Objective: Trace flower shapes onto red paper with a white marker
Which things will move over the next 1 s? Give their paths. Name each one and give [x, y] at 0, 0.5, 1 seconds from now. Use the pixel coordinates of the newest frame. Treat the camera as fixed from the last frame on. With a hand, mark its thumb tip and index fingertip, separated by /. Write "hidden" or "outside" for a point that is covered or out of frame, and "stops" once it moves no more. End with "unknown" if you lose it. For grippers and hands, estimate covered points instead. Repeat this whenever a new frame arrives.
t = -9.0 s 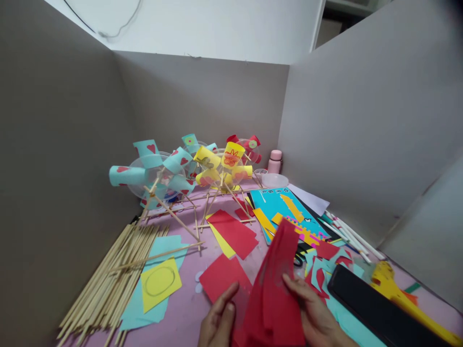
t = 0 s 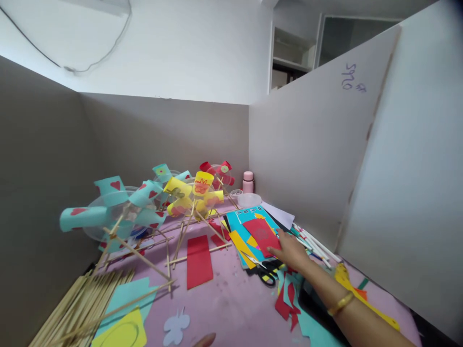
right hand: [271, 248]/[276, 233] [270, 250]/[272, 233] [275, 251]/[277, 243]

